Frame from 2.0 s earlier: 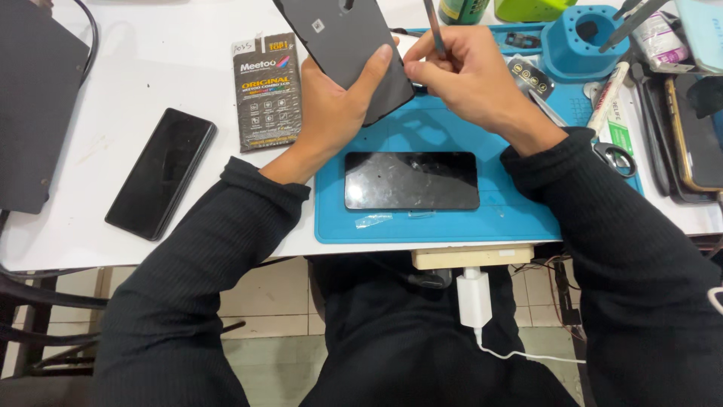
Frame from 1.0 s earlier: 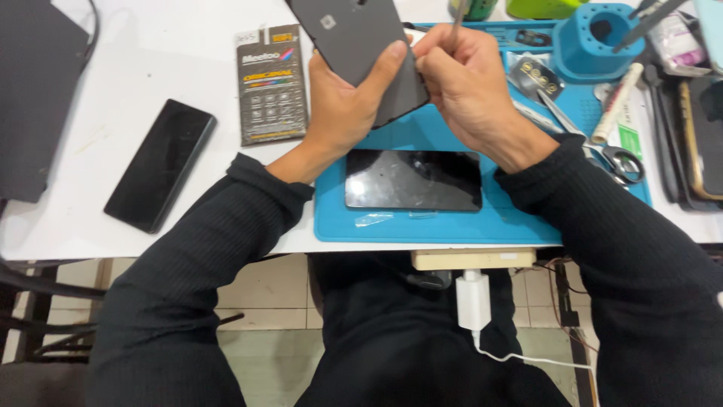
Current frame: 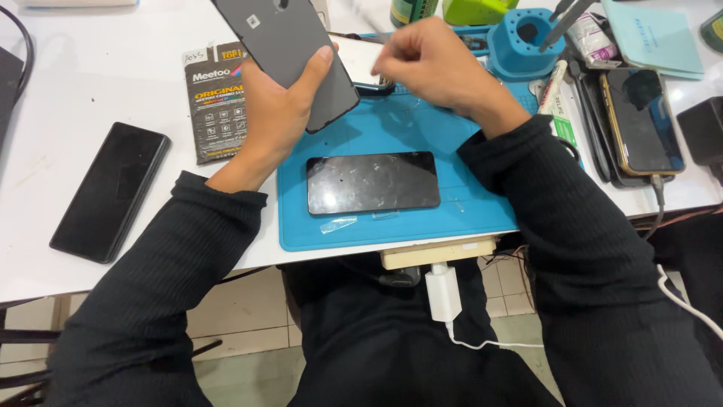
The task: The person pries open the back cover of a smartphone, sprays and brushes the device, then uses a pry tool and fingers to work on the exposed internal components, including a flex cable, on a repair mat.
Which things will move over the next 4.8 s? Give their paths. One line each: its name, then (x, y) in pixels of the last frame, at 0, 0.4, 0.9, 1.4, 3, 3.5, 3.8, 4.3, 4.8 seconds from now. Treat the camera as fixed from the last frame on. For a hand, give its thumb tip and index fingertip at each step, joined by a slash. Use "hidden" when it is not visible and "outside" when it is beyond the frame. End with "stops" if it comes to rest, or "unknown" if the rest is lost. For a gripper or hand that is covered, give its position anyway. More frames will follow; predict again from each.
dark grey phone back cover: (288, 51) (263, 50) (294, 80) hidden (281, 83) stops
thin metal pry tool: (382, 32) (387, 94) stops
green spray can: (412, 10) (412, 10) (412, 10) (412, 10) hidden (469, 99) (478, 109) (441, 148) (436, 156)
black-handled brush: hidden hidden hidden hidden (291, 11) (301, 119) (272, 122) (261, 171) (251, 170)
left hand: (327, 52)/(329, 48) (279, 33)/(242, 13) (289, 60)/(249, 57) (372, 64)/(351, 41) outside (348, 100)/(358, 105) (310, 99)/(318, 77) (302, 152)/(302, 162) (294, 150)/(292, 165)
right hand: (379, 68)/(384, 76) (400, 84)/(407, 72) (604, 37)/(620, 28) (586, 96)/(621, 89) unknown

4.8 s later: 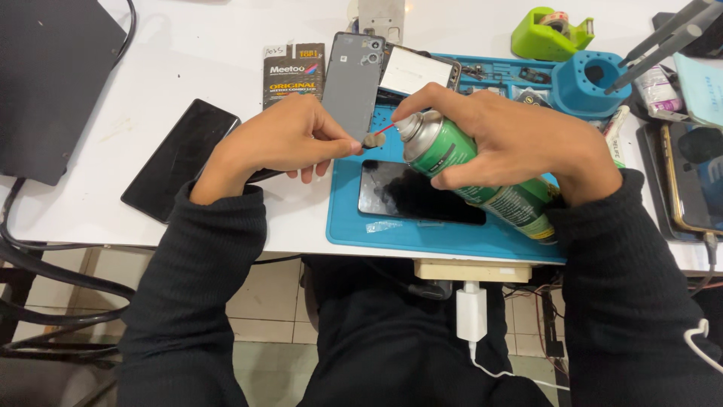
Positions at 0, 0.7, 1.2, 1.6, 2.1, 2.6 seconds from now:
green spray can: (479, 176) (479, 178) (493, 159) (503, 144) (516, 123) (499, 154)
black-handled brush: (314, 159) (313, 158) (313, 156) (320, 148) (318, 143) (324, 153)
left hand: (356, 148)/(349, 162) (357, 148)/(345, 161) (356, 143)/(346, 157) (361, 134)/(356, 148) (361, 122)/(361, 133) (365, 138)/(360, 150)
right hand: (434, 183)/(398, 116) (436, 184)/(402, 119) (462, 164)/(439, 83) unknown

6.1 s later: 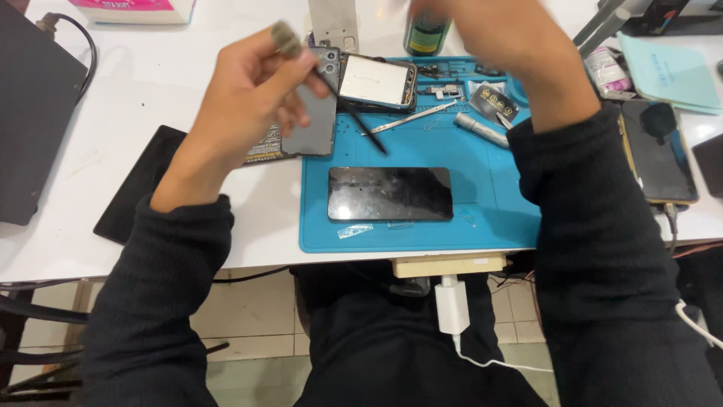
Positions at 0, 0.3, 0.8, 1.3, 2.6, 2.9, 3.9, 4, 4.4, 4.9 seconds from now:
dark grey phone back cover: (313, 104) (313, 104) (308, 102) (311, 81) (343, 69) (332, 61) (363, 80) (366, 87) (337, 64) (319, 62)
thin metal pry tool: (411, 118) (411, 118) (406, 119) (404, 118) (454, 76) (434, 46) (406, 117) (405, 123) (396, 99) (395, 92)
black-handled brush: (332, 93) (395, 65) (481, 128) stops
left hand: (306, 59)/(314, 66) (366, 56)/(349, 39) (335, 77)/(281, 72) (324, 40)/(331, 32) (362, 77)/(365, 75) (352, 67)/(354, 65) (371, 105)/(361, 98) (374, 113)/(367, 107) (359, 73)/(359, 73) (364, 74)/(353, 71)
right hand: (395, 41)/(395, 28) (402, 92)/(405, 87) (438, 119)/(443, 104) (435, 112)/(435, 104) (450, 35)/(409, 102) (435, 57)/(409, 42) (392, 125)/(390, 120) (391, 133)/(394, 131) (379, 109)/(382, 108) (380, 91)/(374, 92)

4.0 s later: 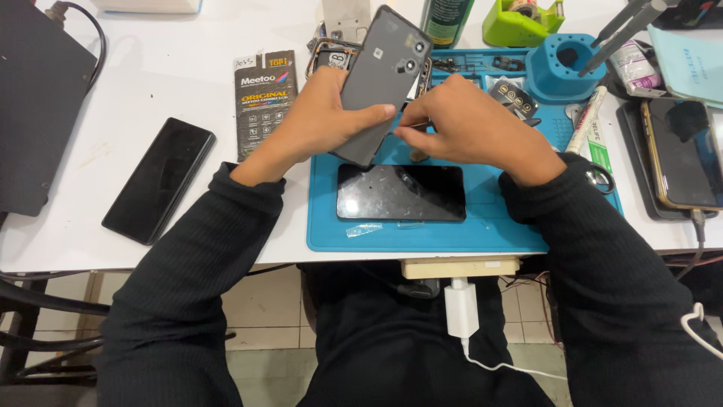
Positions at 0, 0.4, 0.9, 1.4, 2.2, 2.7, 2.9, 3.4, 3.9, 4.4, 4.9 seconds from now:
dark grey phone back cover: (381, 86) (350, 61) (332, 59) (329, 51) (308, 46) (314, 53) (316, 55) (326, 53) (339, 64) (343, 69) (347, 68)
thin metal pry tool: (420, 124) (412, 99) (411, 92) (403, 90) (391, 86) (392, 83) (394, 84) (399, 65) (407, 102) (413, 96) (405, 85)
left hand: (388, 113)/(380, 105) (373, 70)/(373, 69) (378, 72)/(367, 68) (375, 61)/(364, 67) (356, 49)/(347, 48) (365, 55)/(358, 59) (365, 56)/(359, 61) (367, 55)/(356, 56) (377, 68)/(369, 69) (379, 77)/(372, 74) (382, 72)/(380, 73)
right hand: (405, 134)/(408, 131) (393, 108)/(396, 107) (394, 90)/(388, 90) (396, 87)/(404, 102) (391, 88)/(383, 101) (391, 85)/(387, 100) (394, 88)/(389, 101) (394, 75)/(389, 93) (393, 110)/(401, 105) (411, 98)/(409, 95) (392, 96)/(388, 105)

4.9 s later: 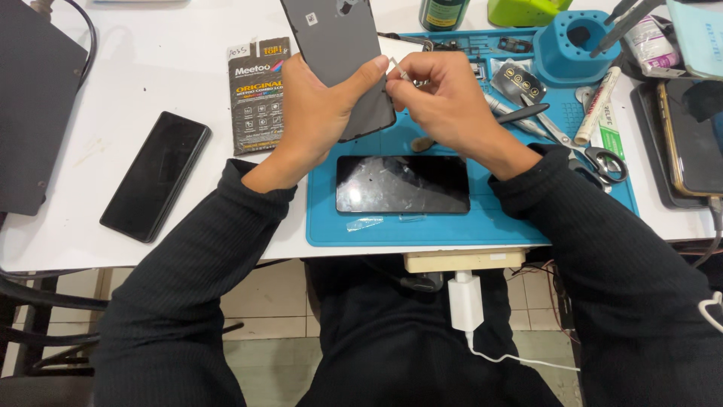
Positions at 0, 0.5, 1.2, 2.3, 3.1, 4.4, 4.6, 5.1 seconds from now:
dark grey phone back cover: (342, 59) (337, 58) (309, 42) (319, 43) (318, 46) (353, 66) (357, 69) (343, 62)
thin metal pry tool: (404, 75) (425, 105) (388, 73) (398, 62) (394, 63) (406, 88) (426, 71) (429, 71)
left hand: (379, 61)/(378, 63) (375, 59)/(370, 62) (342, 32)/(342, 34) (373, 49)/(370, 52) (370, 51)/(367, 51) (385, 87)/(377, 84) (389, 86)/(383, 79) (373, 65)/(370, 62)
right hand: (392, 86)/(388, 96) (399, 89)/(390, 93) (391, 78)/(383, 77) (403, 67)/(393, 76) (400, 67)/(394, 77) (395, 95)/(407, 90) (414, 76)/(417, 74) (418, 79)/(413, 78)

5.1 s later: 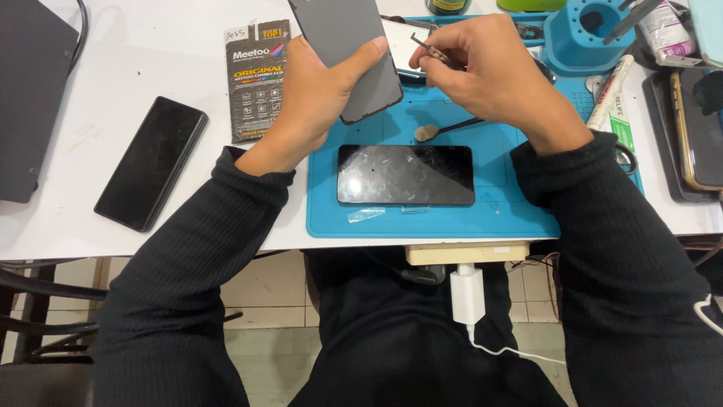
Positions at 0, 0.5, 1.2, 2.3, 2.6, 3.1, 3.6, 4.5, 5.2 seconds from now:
dark grey phone back cover: (348, 43) (365, 49) (381, 57) (360, 56) (361, 54) (367, 57) (368, 53) (358, 83) (354, 88)
thin metal pry tool: (438, 54) (447, 38) (463, 10) (398, 6) (400, 5) (404, 5) outside (426, 16) (428, 23)
left hand: (380, 47)/(377, 44) (397, 64)/(390, 53) (402, 61)/(406, 52) (377, 10)/(378, 19) (381, 14)/(380, 26) (390, 20)/(390, 23) (394, 21)/(391, 11) (391, 49)/(384, 25) (392, 58)/(385, 44)
right hand: (427, 63)/(422, 61) (452, 21)/(450, 46) (435, 27)/(435, 29) (403, 14)/(395, 41) (408, 15)/(395, 38) (410, 13)/(401, 38) (417, 4)/(411, 46) (405, 29)/(416, 40) (410, 49)/(423, 54)

